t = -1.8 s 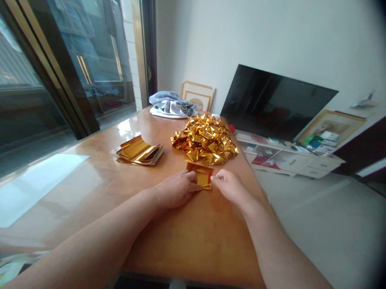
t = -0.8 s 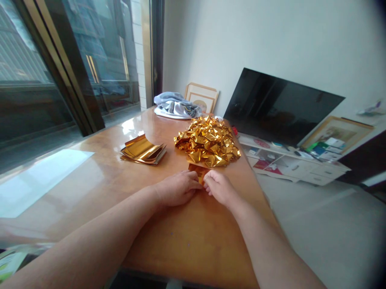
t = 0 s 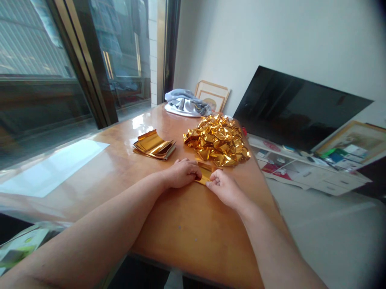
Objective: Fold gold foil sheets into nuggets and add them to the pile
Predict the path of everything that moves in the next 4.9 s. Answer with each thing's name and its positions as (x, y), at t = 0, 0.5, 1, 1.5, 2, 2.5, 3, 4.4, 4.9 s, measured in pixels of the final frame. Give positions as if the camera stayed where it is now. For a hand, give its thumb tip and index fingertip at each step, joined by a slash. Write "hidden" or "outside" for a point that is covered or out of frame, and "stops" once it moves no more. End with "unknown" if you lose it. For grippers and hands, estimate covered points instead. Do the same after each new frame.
right hand: (208, 184)/(211, 183) (207, 184)/(211, 183) (205, 184)/(211, 182) (202, 185)/(210, 184) (199, 184)/(209, 185) (196, 183)/(201, 182) (204, 187)/(210, 185) (222, 193)/(224, 191) (221, 185)/(223, 186)

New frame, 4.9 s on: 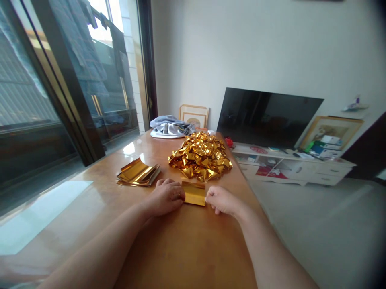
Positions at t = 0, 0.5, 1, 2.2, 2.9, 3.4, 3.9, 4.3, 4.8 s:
gold foil sheet with white back: (194, 193) (193, 191) (194, 191) (193, 213) stops
left hand: (180, 201)/(184, 202) (182, 203)/(184, 202) (187, 191)/(188, 191) (183, 207)/(192, 209) (184, 209)/(189, 214) (179, 205)/(189, 209) (179, 201)/(185, 201) (177, 202)/(184, 202) (176, 198)/(179, 195)
right hand: (207, 201)/(209, 201) (207, 204)/(207, 203) (206, 186)/(208, 189) (204, 203)/(204, 196) (208, 204)/(204, 206) (207, 226)/(206, 214) (217, 213)/(217, 208) (203, 213)/(199, 210) (203, 218)/(198, 213)

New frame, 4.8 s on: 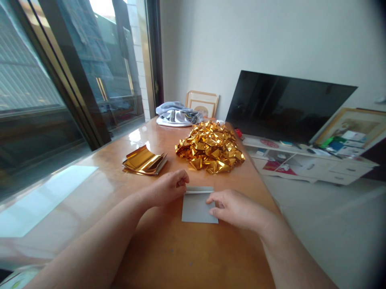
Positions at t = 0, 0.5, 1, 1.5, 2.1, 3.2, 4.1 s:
gold foil sheet with white back: (199, 206) (199, 206) (198, 207) (199, 211) (200, 211) (199, 208) (199, 197)
left hand: (184, 190)/(187, 186) (183, 195)/(188, 189) (183, 197)/(187, 187) (184, 199)/(185, 196) (183, 200)/(185, 197) (187, 195)/(186, 193) (190, 190)/(193, 181)
right hand: (213, 212)/(206, 206) (210, 195)/(210, 197) (195, 195)/(195, 189) (196, 196)/(199, 196) (198, 195)/(201, 195) (199, 192)/(203, 192) (207, 182)/(207, 179)

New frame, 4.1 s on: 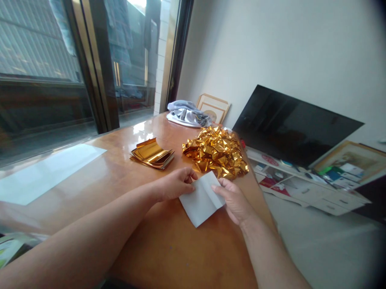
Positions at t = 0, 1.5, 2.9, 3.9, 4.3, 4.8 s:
gold foil sheet with white back: (202, 199) (205, 190) (203, 191) (197, 188) (198, 184) (198, 183)
left hand: (195, 191)/(198, 182) (198, 183)/(198, 177) (193, 180)/(191, 174) (178, 194)/(182, 197) (183, 191)/(181, 194) (191, 190)/(182, 192)
right hand: (213, 186)/(212, 183) (219, 181)/(217, 183) (226, 192)/(223, 165) unknown

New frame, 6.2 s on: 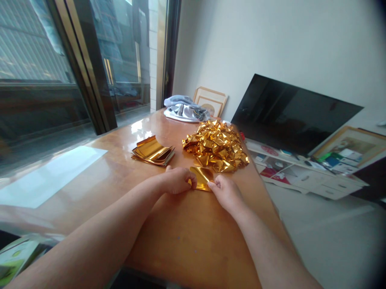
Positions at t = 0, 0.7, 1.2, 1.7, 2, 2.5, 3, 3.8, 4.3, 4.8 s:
left hand: (190, 186)/(195, 190) (190, 188)/(195, 190) (190, 188)/(195, 190) (188, 188)/(194, 191) (189, 188)/(194, 191) (190, 188)/(195, 191) (189, 187)/(193, 189) (186, 185)/(191, 187) (187, 185)/(190, 187) (186, 178)/(188, 177)
right hand: (211, 183)/(216, 189) (209, 200)/(199, 188) (214, 204)/(202, 192) (226, 204)/(215, 198) (226, 196)/(220, 199) (212, 202)/(207, 201) (205, 200)/(202, 198) (201, 199)/(192, 190) (201, 194)/(192, 186) (216, 177)/(218, 172)

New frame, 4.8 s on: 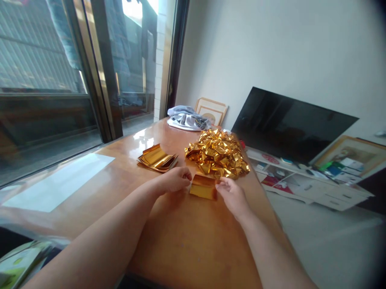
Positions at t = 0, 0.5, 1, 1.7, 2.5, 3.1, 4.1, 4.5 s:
gold foil sheet with white back: (203, 187) (201, 194) (198, 208) (199, 218) (194, 218) (200, 212) (201, 213) (203, 210)
left hand: (189, 185)/(191, 184) (191, 177)/(188, 181) (196, 185)/(192, 185) (193, 196)/(192, 196) (189, 200)/(191, 197) (194, 196)/(193, 191) (194, 222)/(195, 208) (195, 223)/(194, 208)
right hand: (218, 184)/(220, 179) (219, 204)/(214, 200) (221, 196)/(217, 195) (214, 199)/(215, 202) (211, 208)/(214, 206) (217, 199)/(217, 198) (213, 225)/(215, 220) (214, 228)/(215, 216)

